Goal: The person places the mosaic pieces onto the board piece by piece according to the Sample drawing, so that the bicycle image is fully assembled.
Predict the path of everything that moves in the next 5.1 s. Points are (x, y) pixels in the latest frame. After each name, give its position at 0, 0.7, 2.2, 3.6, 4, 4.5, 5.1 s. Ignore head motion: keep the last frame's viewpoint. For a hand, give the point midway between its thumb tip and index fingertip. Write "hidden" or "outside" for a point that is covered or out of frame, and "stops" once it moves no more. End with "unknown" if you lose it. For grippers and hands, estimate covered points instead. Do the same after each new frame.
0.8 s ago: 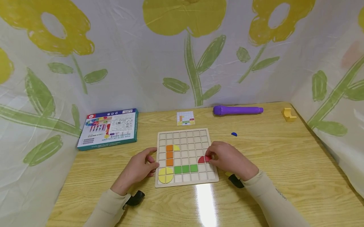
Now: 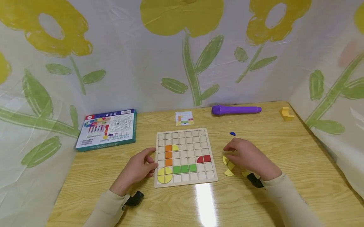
yellow quarter-circle tile: (230, 165) (230, 165) (232, 167) (223, 164) (202, 166) stops
right hand: (220, 153) (230, 158) (226, 166) (218, 164) (198, 165) stops

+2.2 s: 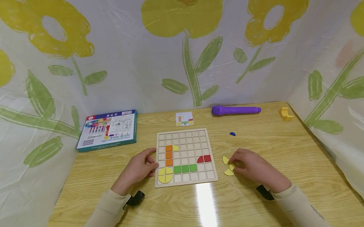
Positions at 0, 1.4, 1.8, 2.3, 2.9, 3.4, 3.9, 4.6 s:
yellow quarter-circle tile: (232, 166) (223, 163) (202, 166) stops
right hand: (226, 165) (218, 163) (198, 165) (197, 166) (197, 167) (197, 167) (205, 164) (232, 164)

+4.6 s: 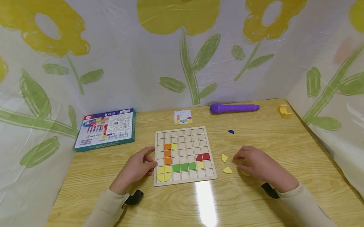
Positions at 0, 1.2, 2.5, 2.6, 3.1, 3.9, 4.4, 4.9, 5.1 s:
yellow quarter-circle tile: (245, 173) (245, 173) hidden hidden (243, 171) (252, 172) (234, 164) (232, 165) (230, 163)
right hand: (230, 162) (239, 168) (222, 168) (222, 169) (232, 172) (245, 171) (229, 165) (228, 166) (225, 165)

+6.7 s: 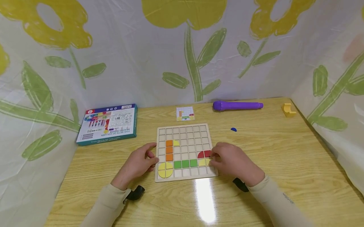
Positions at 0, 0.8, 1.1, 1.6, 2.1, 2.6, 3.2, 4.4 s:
yellow quarter-circle tile: hidden (226, 154) (225, 155) (221, 156) (205, 167) (202, 170) stops
right hand: (207, 160) (221, 156) (220, 156) (216, 157) (203, 168) (199, 170) (200, 170) (219, 167)

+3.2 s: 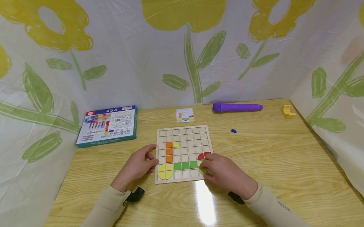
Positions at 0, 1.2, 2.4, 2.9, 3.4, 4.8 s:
yellow quarter-circle tile: hidden (229, 169) (228, 171) (222, 170) (211, 171) (210, 171)
right hand: (199, 171) (219, 168) (222, 171) (215, 171) (207, 173) (212, 157)

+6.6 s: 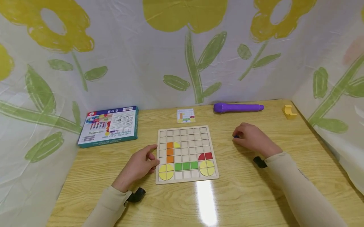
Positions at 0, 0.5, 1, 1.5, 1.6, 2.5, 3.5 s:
small blue semicircle tile: (236, 136) (237, 137) (236, 136) (234, 134) (235, 134) (214, 145) (186, 172)
right hand: (228, 138) (232, 139) (232, 140) (227, 135) (227, 135) (209, 145) (182, 172)

